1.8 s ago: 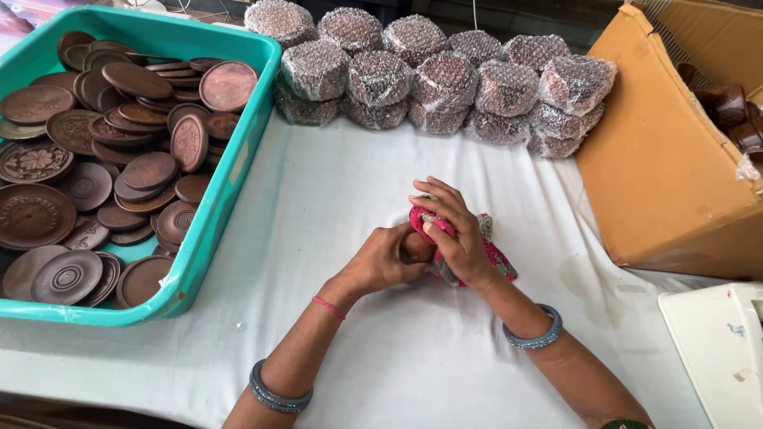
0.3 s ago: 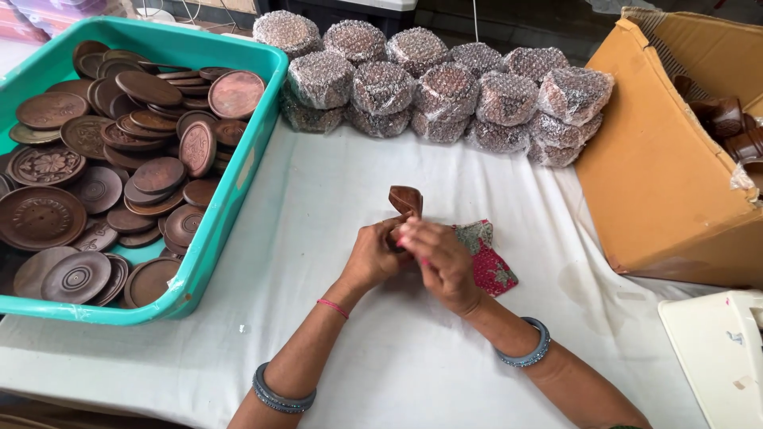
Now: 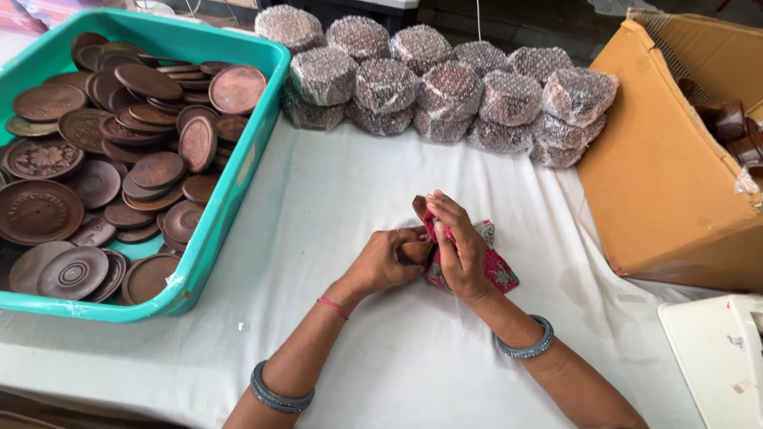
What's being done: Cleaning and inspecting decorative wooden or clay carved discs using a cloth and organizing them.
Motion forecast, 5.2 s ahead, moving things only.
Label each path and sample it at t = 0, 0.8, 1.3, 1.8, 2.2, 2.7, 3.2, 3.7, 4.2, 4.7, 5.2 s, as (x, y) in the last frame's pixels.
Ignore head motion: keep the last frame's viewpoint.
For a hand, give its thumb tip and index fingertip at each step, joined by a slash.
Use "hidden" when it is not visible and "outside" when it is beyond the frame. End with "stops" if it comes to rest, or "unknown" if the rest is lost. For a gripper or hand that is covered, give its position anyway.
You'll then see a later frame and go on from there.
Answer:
brown wooden coaster holder: (417, 236) (421, 244) (418, 225) (410, 221) (422, 225) (406, 210) (404, 215) (369, 208) (351, 203) (391, 225) (406, 240)
pink and grey patterned cloth: (471, 254) (474, 254) (475, 255) (478, 254) (477, 255) (463, 252) (468, 252) (444, 250) (440, 252) (424, 243) (424, 238)
left hand: (421, 271)/(425, 245) (414, 267)/(424, 261) (428, 268)/(422, 232) (424, 259)/(424, 241) (418, 269)/(425, 239) (401, 211)/(362, 177) (439, 245)/(364, 179) (358, 194)/(337, 181) (321, 184)/(353, 178) (371, 203)/(403, 203) (390, 205)/(422, 217)
right hand: (440, 224)/(428, 205) (437, 215)/(424, 200) (452, 201)/(440, 179) (420, 239)/(416, 202) (459, 202)/(445, 186) (450, 208)/(442, 190) (441, 216)/(431, 200) (434, 206)/(434, 191) (415, 271)/(411, 228) (416, 223)/(417, 213) (380, 278)/(397, 249)

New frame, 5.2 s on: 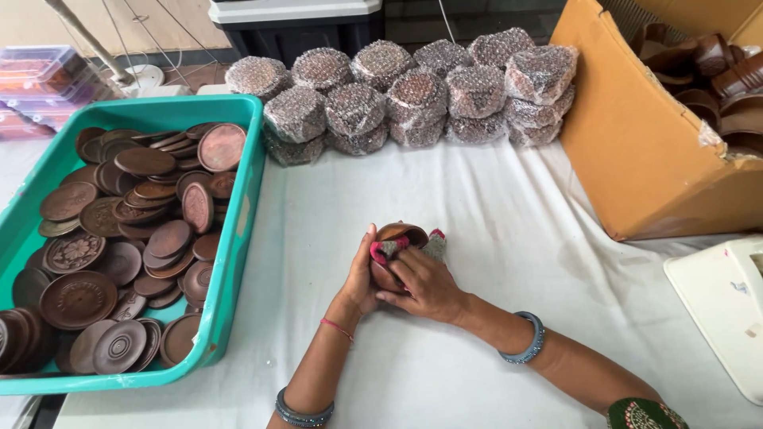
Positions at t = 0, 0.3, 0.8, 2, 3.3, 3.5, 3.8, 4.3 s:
brown wooden coaster holder: (395, 254) (399, 251) (408, 240) (405, 262) (408, 261) (410, 261) (411, 266) (407, 268)
pink and grey patterned cloth: (410, 248) (413, 231) (428, 300) (403, 292) (418, 288) (416, 288) (414, 295) (473, 264)
left hand: (369, 226)/(407, 226) (386, 235)/(394, 215) (395, 241)/(392, 215) (383, 238)/(409, 228) (394, 253)/(401, 226) (396, 250)/(403, 229) (398, 250)/(423, 242) (386, 238)/(413, 234)
right hand: (377, 296)/(387, 264) (386, 274)/(395, 237) (402, 254)/(400, 243) (408, 294)/(401, 278) (410, 284)/(404, 259) (411, 281)/(406, 254) (411, 291)/(399, 270) (488, 263)/(476, 245)

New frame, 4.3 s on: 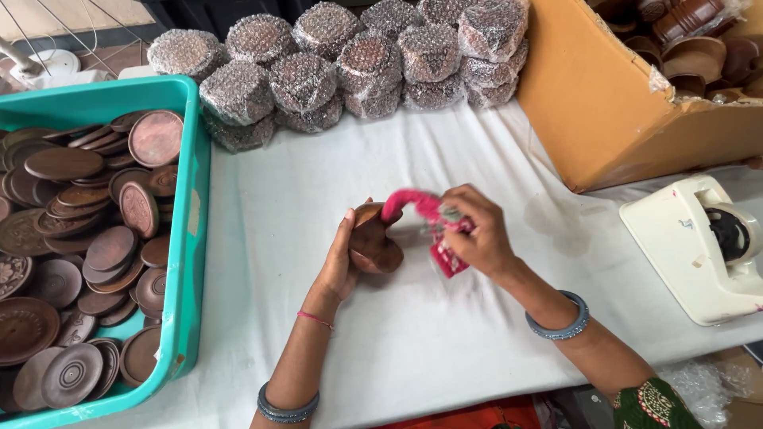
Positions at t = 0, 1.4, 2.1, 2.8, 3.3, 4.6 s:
pink and grey patterned cloth: (438, 226) (396, 233) (417, 281) (419, 292) (419, 248) (428, 283)
left hand: (349, 211)/(377, 204) (346, 208)/(374, 202) (379, 229)/(366, 192) (361, 227)/(355, 190) (350, 224)/(352, 189) (387, 231)/(370, 202)
right hand: (453, 224)/(440, 207) (405, 251)/(374, 216) (395, 260)/(379, 243) (392, 279)/(374, 264) (403, 226)/(395, 217) (399, 263)/(395, 251)

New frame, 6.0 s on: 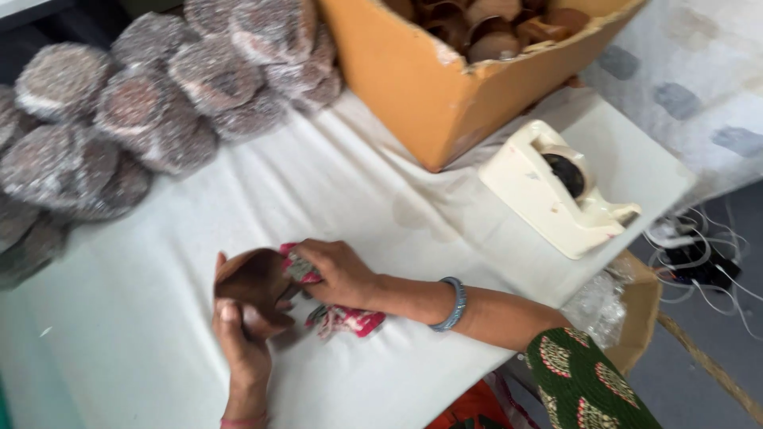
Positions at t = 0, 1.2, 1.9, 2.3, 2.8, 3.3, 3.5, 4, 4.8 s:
brown wooden coaster holder: (255, 290) (264, 296) (252, 292) (265, 295) (283, 301) (247, 292) (261, 294) (267, 293) (240, 292)
pink and grey patterned cloth: (328, 298) (325, 299) (309, 271) (318, 292) (312, 266) (304, 270) (298, 296) (322, 310) (321, 309)
left hand: (228, 301)/(221, 257) (258, 300)/(237, 256) (217, 298)/(226, 257) (264, 308)/(242, 255) (252, 302)/(284, 257) (202, 306)/(217, 254) (242, 299)/(237, 252) (266, 300)/(240, 252) (227, 297)/(214, 253)
right hand: (305, 286)/(285, 251) (294, 312)/(268, 285) (299, 280)/(284, 256) (287, 272)/(275, 246) (298, 275)/(289, 247) (292, 283)/(278, 259) (296, 308)/(263, 292) (302, 315)/(287, 299) (306, 314)/(290, 308)

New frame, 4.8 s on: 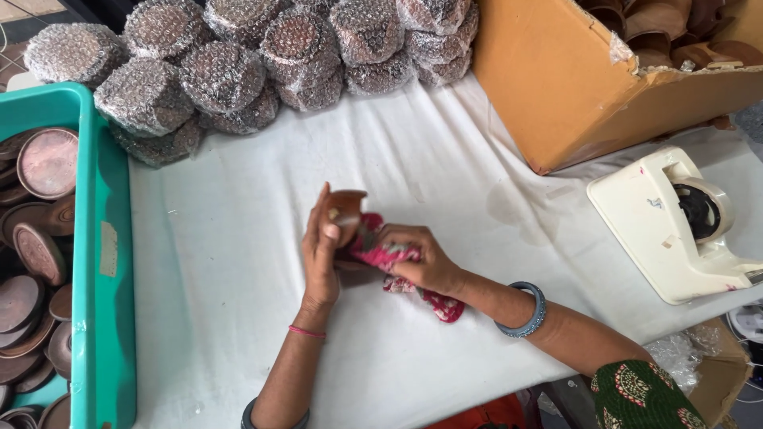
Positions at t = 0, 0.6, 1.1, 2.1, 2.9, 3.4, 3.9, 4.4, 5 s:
brown wooden coaster holder: (345, 226) (373, 226) (356, 235) (353, 232) (374, 241) stops
pink and grey patterned cloth: (405, 268) (419, 271) (402, 252) (420, 251) (418, 264) (419, 258) (420, 258) (415, 265) (418, 272)
left hand: (340, 225)/(328, 187) (364, 239)/(351, 188) (342, 220)/(346, 194) (329, 219)/(338, 194) (377, 242)/(360, 198) (359, 237)/(349, 191) (361, 231)/(354, 196) (349, 225)/(359, 195) (365, 233)/(350, 195)
right hand: (391, 267)/(378, 257) (395, 230)/(392, 208) (386, 252)/(374, 223) (408, 227)/(402, 224) (390, 229)/(387, 201) (394, 217)/(399, 203) (392, 220)/(400, 213) (389, 246)/(372, 218) (386, 257)/(374, 239)

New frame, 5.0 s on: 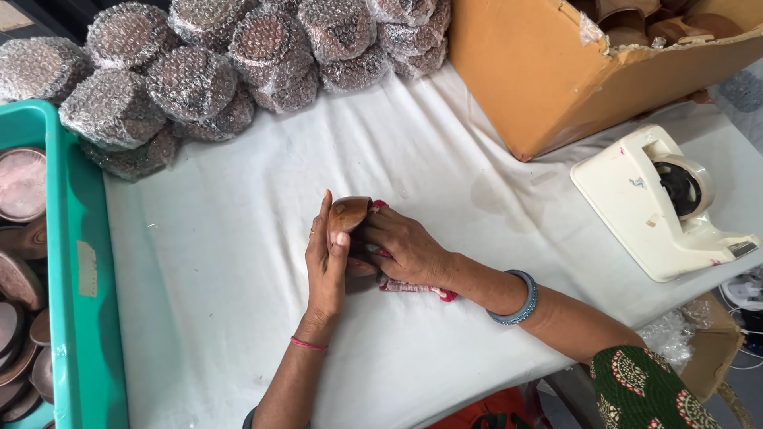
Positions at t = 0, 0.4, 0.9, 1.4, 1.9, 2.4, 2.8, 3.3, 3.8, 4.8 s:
brown wooden coaster holder: (353, 234) (340, 232) (335, 230) (337, 235) (325, 232) (343, 232) stops
pink and grey patterned cloth: (403, 266) (403, 261) (402, 251) (400, 259) (401, 260) (397, 265) (406, 279) (379, 266) (397, 268) (404, 263)
left hand: (344, 231)/(328, 193) (304, 224)/(316, 194) (287, 220)/(319, 204) (301, 225)/(328, 197) (288, 228)/(313, 193) (331, 240)/(328, 189) (343, 243)/(330, 191) (322, 241)/(322, 185) (330, 231)/(331, 192) (307, 224)/(315, 188)
right hand: (370, 254)/(356, 236) (378, 237)/(367, 222) (376, 222)/(372, 203) (373, 241)/(358, 220) (381, 241)/(368, 225) (370, 255)/(352, 234) (366, 267)/(352, 254) (356, 275)/(352, 263) (367, 247)/(354, 241) (371, 221)/(371, 208)

